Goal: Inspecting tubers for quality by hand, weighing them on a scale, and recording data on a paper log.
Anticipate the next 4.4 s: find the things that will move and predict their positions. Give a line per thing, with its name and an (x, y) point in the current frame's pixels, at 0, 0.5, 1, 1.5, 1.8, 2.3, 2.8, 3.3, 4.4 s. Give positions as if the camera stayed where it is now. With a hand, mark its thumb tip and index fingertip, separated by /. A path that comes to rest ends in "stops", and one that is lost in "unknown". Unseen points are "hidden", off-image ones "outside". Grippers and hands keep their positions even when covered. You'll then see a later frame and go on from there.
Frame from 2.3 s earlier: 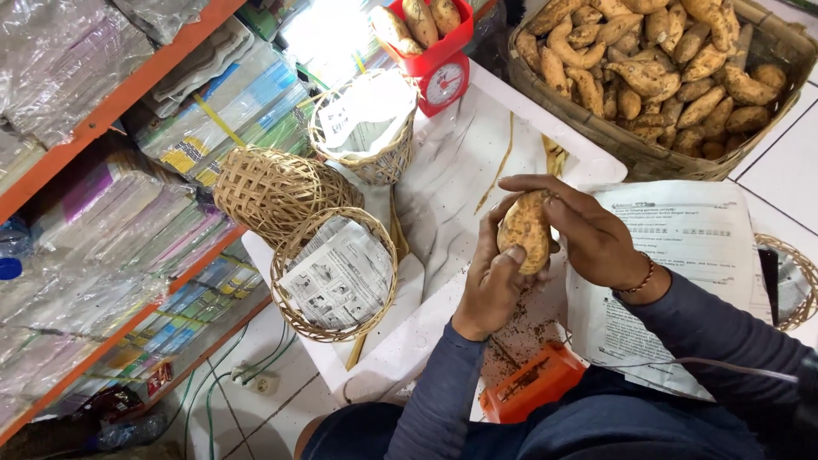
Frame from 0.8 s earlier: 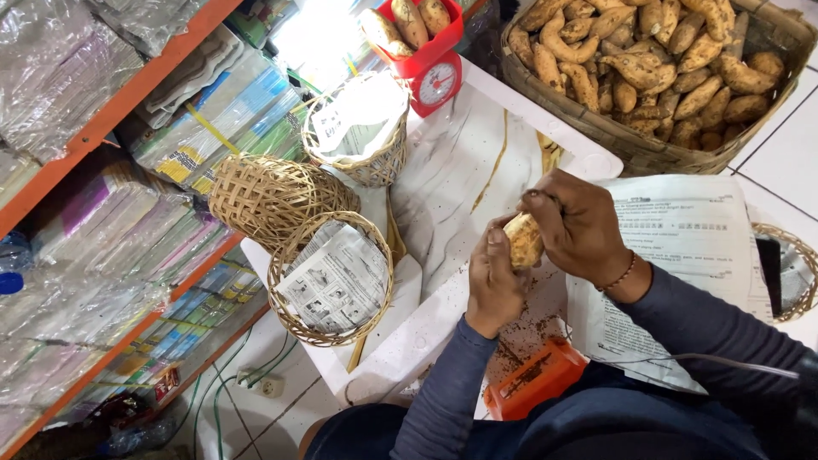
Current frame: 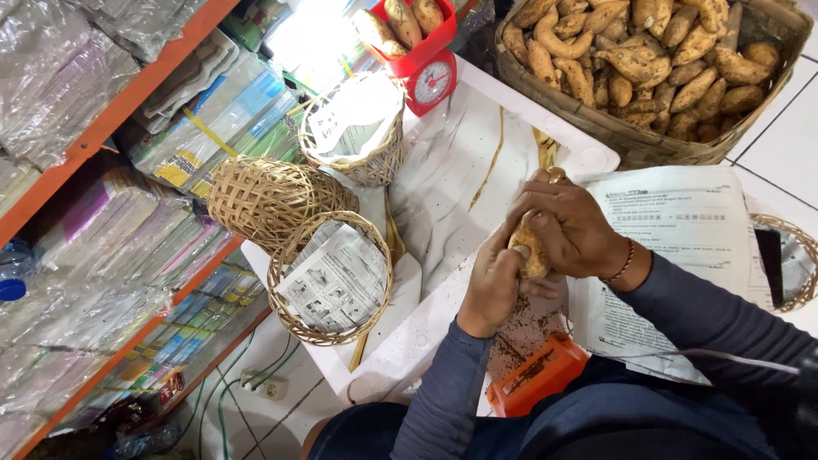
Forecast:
left hand: (522, 255)/(531, 197) (523, 271)/(538, 206) (531, 261)/(535, 217) (532, 280)/(544, 217) (531, 280)/(546, 225) (531, 280)/(540, 224) (530, 276)/(537, 222) (529, 277)/(546, 227) (526, 279)/(546, 231)
right hand: (533, 204)/(503, 223) (532, 208)/(523, 231) (534, 212)/(530, 238) (532, 215)/(530, 239) (534, 208)/(532, 235) stops

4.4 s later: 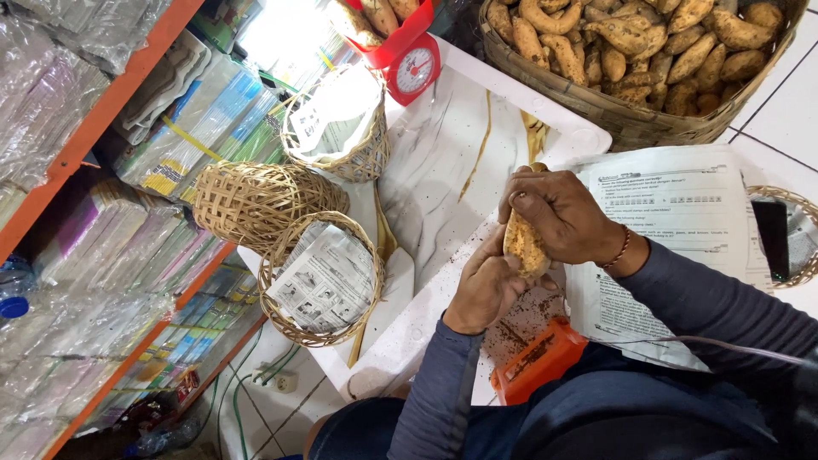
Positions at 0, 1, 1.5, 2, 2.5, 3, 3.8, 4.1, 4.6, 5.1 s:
left hand: (515, 272)/(535, 222) (517, 276)/(525, 212) (512, 262)/(508, 192) (517, 273)/(507, 193) (516, 276)/(507, 198) (519, 275)/(511, 197) (513, 274)/(512, 203) (514, 272)/(515, 198) (512, 271)/(517, 210) (511, 269)/(513, 208)
right hand: (513, 188)/(512, 226) (511, 177)/(519, 214) (519, 170)/(528, 216) (520, 166)/(533, 223) (515, 161)/(531, 220) (518, 159)/(532, 216) (519, 182)/(501, 206) (525, 186)/(500, 205) (519, 195)/(497, 214) (525, 191)/(498, 219)

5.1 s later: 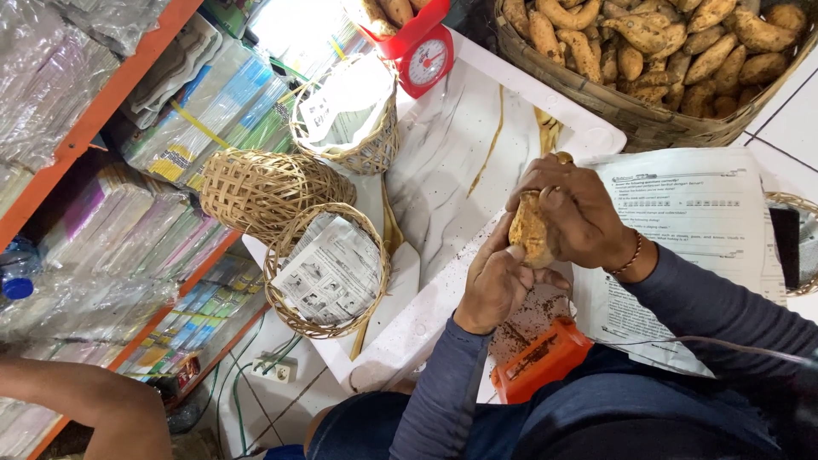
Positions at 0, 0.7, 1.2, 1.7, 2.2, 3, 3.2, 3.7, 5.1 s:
yellow-brown sweet potato: (534, 221) (558, 205) (537, 219) (536, 225) (542, 224) (533, 219) (525, 218) (532, 227) (535, 226)
left hand: (521, 267)/(525, 205) (505, 220)/(510, 218) (524, 237)/(538, 203) (519, 264)/(532, 218) (491, 219)/(522, 218) (544, 260)/(518, 210) (539, 253)/(496, 198) (516, 238)/(526, 201) (517, 240)/(537, 203)
right hand: (544, 186)/(514, 214) (591, 148)/(540, 191) (535, 190)/(517, 213) (534, 197)/(521, 217) (568, 170)/(526, 215) (546, 165)/(501, 194) (520, 206)/(504, 179) (562, 185)/(520, 202) (555, 180)/(514, 193)

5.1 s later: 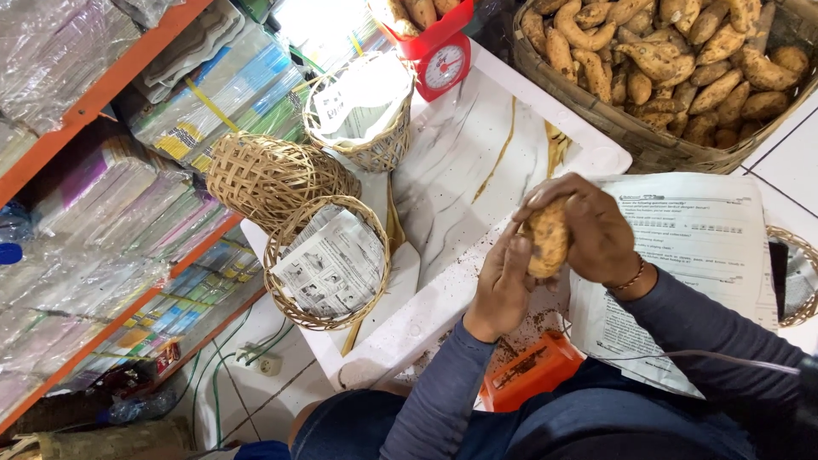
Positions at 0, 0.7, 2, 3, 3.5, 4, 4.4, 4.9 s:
yellow-brown sweet potato: (546, 234) (536, 218) (534, 123) outside outside outside stops
left hand: (526, 247)/(547, 212) (542, 259)/(525, 203) (500, 250)/(491, 240) (501, 275)/(482, 254) (500, 274)/(482, 254) (498, 271)/(482, 253) stops
right hand: (573, 189)/(529, 198) (537, 215)/(518, 168) (521, 131)/(528, 112) outside outside outside outside outside

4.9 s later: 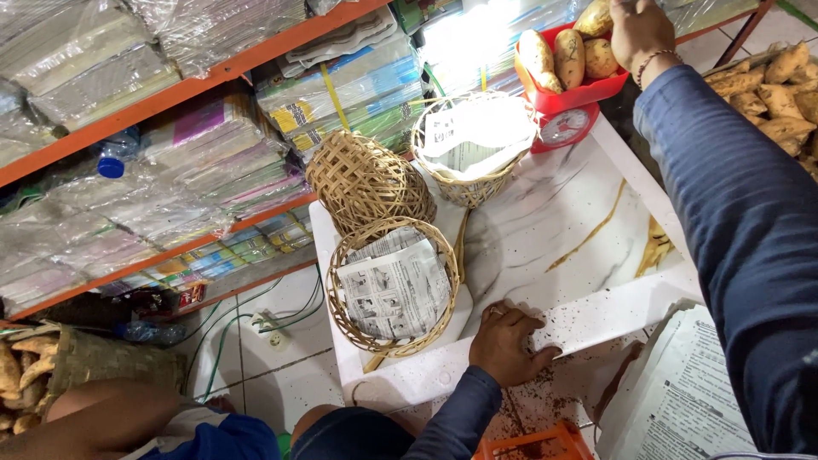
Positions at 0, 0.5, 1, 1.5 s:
yellow-brown sweet potato: (596, 18) (601, 25) (607, 32) (607, 32)
right hand: outside/(623, 6) (678, 88)/(691, 96) outside outside

